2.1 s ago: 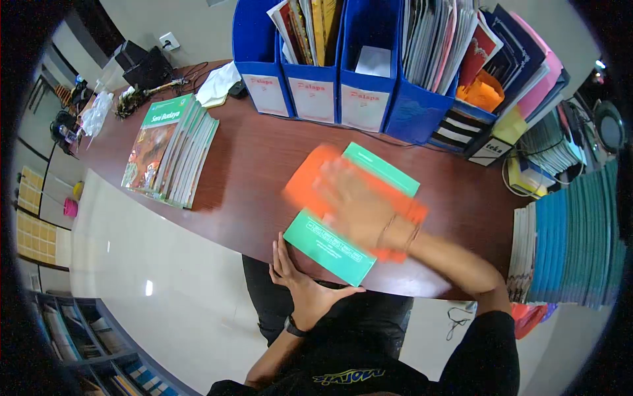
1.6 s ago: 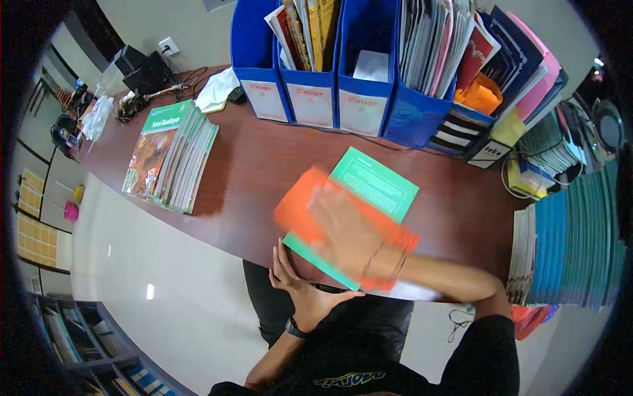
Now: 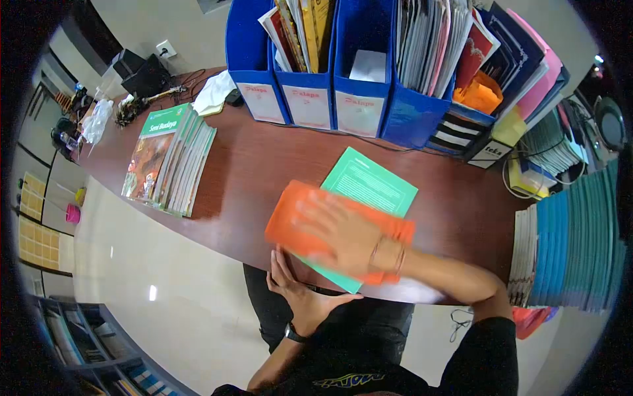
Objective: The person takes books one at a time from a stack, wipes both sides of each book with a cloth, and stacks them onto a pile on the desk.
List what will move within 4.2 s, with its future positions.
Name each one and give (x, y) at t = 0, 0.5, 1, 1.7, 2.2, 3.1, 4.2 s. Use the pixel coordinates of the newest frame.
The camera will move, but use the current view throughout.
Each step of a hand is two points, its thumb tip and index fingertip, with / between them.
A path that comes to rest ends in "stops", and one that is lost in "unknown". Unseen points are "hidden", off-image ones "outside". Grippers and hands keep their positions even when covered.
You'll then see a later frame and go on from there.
orange cloth: (338, 234) (339, 227) (344, 223) (421, 222) (464, 225) stops
green textbook: (351, 218) (351, 218) (351, 218) (351, 218) (348, 224) (390, 242) hidden
right hand: (313, 256)/(298, 222) (315, 247)/(297, 218) (317, 243)/(302, 211) (400, 213)/(405, 183) (413, 240)/(437, 210) (414, 264)/(422, 225) unknown

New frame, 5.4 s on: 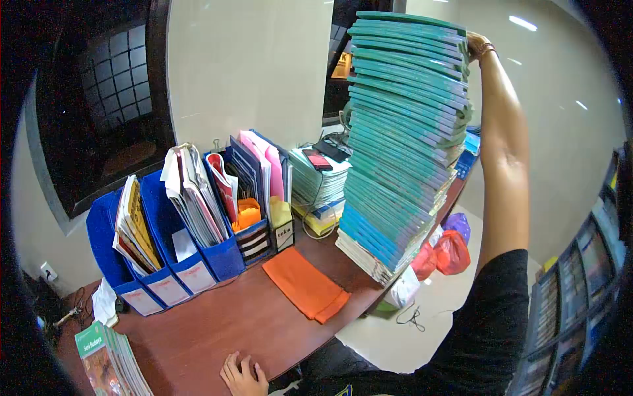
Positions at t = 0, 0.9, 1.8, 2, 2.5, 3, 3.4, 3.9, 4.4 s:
orange cloth: (306, 285) (306, 285) (306, 285) (306, 285) (303, 281) (308, 281) (311, 284) (300, 294) (268, 334)
green textbook: (408, 19) (422, 19) hidden hidden hidden hidden hidden hidden hidden
green textbook: (98, 361) (98, 361) (98, 361) (99, 366) (102, 364) (164, 362) (247, 343) (264, 326) (265, 325)

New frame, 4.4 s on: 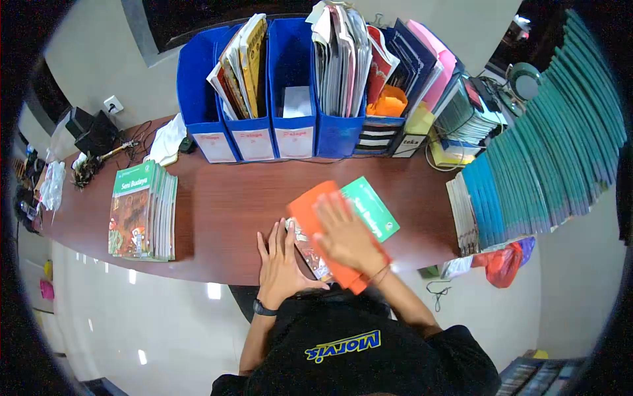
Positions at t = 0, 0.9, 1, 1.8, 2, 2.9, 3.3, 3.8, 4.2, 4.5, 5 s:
orange cloth: (337, 237) (326, 244) (347, 231) (323, 248) (337, 261) (374, 208) (415, 241) (416, 224) (391, 221) (388, 216) (376, 202)
left hand: (326, 285)/(290, 225) (325, 281)/(286, 225) (327, 283)/(285, 225) (326, 280)/(286, 229) (324, 276)/(287, 228) (327, 284)/(285, 223) (329, 280)/(289, 223) (343, 259)/(312, 210) (362, 254)/(354, 217) (364, 255)/(357, 218) (358, 257)/(354, 222)
right hand: (319, 234)/(321, 206) (309, 243)/(308, 210) (328, 230)/(327, 199) (301, 255)/(288, 226) (315, 272)/(300, 244) (357, 200)/(355, 176) (401, 229)/(399, 208) (425, 214)/(417, 210) (401, 197)/(394, 195) (395, 194)/(394, 194) (379, 176)/(378, 183)

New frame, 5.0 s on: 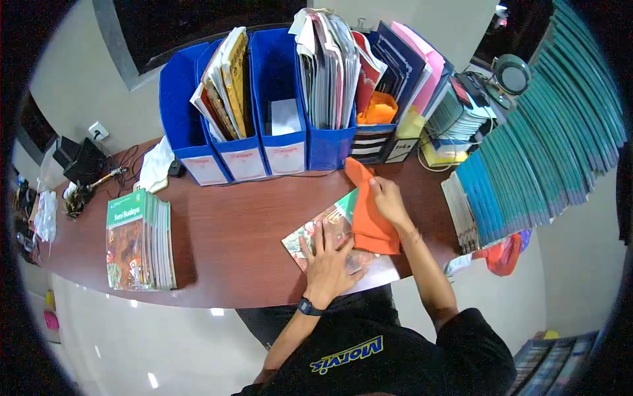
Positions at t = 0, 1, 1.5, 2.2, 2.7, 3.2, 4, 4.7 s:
orange cloth: (373, 210) (390, 234) (376, 220) (371, 235) (383, 234) (331, 218) (328, 224) (407, 218)
green textbook: (336, 238) (338, 237) (339, 238) (338, 253) stops
left hand: (361, 268)/(353, 233) (365, 270)/(357, 233) (365, 269)/(358, 236) (361, 289)/(354, 258) (363, 290)/(354, 257) (361, 290)/(354, 258) (362, 287)/(353, 258) (365, 285)/(354, 256)
right hand: (374, 185)/(374, 191) (397, 212)/(394, 214) (377, 199)/(376, 201) (361, 217)/(363, 220) (369, 218)/(370, 220) (321, 209)/(321, 210) (319, 214)/(314, 214) (387, 214)/(379, 212)

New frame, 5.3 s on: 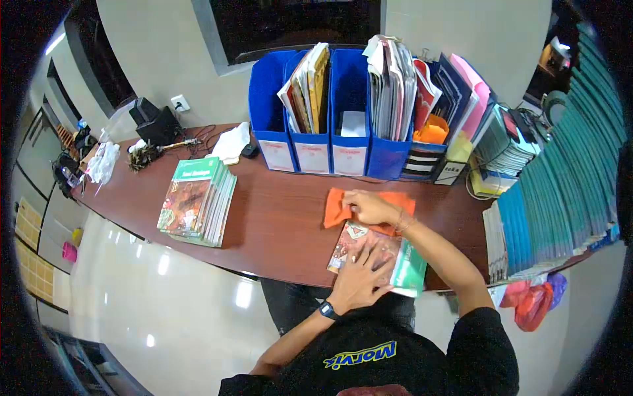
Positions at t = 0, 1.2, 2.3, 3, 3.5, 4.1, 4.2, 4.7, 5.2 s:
orange cloth: (369, 210) (391, 230) (426, 253) (419, 243) (392, 238) (430, 250) (424, 248) (381, 237) (456, 268)
green textbook: (380, 258) (359, 260) (364, 259) (356, 253) (354, 255) (355, 254) (355, 254) (354, 254) (360, 253)
left hand: (391, 283)/(393, 258) (393, 284)/(380, 252) (393, 285)/(372, 256) (359, 293)/(354, 258) (364, 292)/(365, 259) unknown
right hand: (355, 209)/(348, 209) (383, 214)/(387, 216) (415, 233)/(418, 238) (406, 227)/(405, 227) (374, 224)/(384, 226) (406, 232)/(413, 236) (401, 230)/(409, 234) (371, 219)/(375, 222) (464, 251)/(458, 250)

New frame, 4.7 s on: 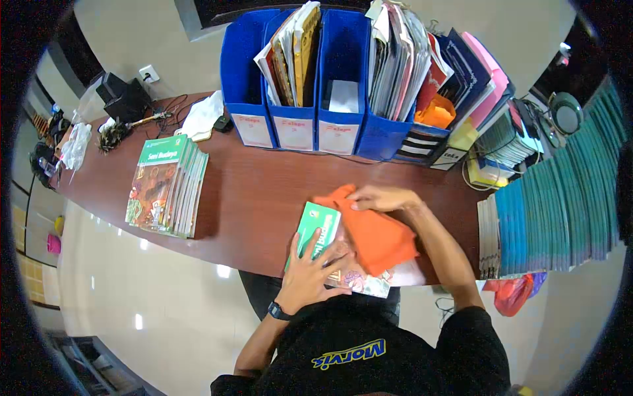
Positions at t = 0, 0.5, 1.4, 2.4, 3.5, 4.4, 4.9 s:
orange cloth: (371, 230) (447, 262) (434, 228) (360, 222) (338, 261) (375, 213) (332, 239)
green textbook: (341, 249) (348, 249) (365, 224) (366, 224) (363, 219) (362, 222) (346, 233)
left hand: (352, 291)/(351, 256) (342, 284)/(345, 271) (363, 214)/(352, 183) (338, 283)/(326, 212) (344, 303)/(326, 253) (294, 245)/(291, 225) (296, 247)/(289, 225)
right hand: (361, 209)/(365, 212) (457, 245)/(450, 242) (450, 216)/(447, 206) (344, 220)/(344, 192) (313, 275)/(303, 245) (352, 207)/(351, 179) (309, 242)/(305, 209)

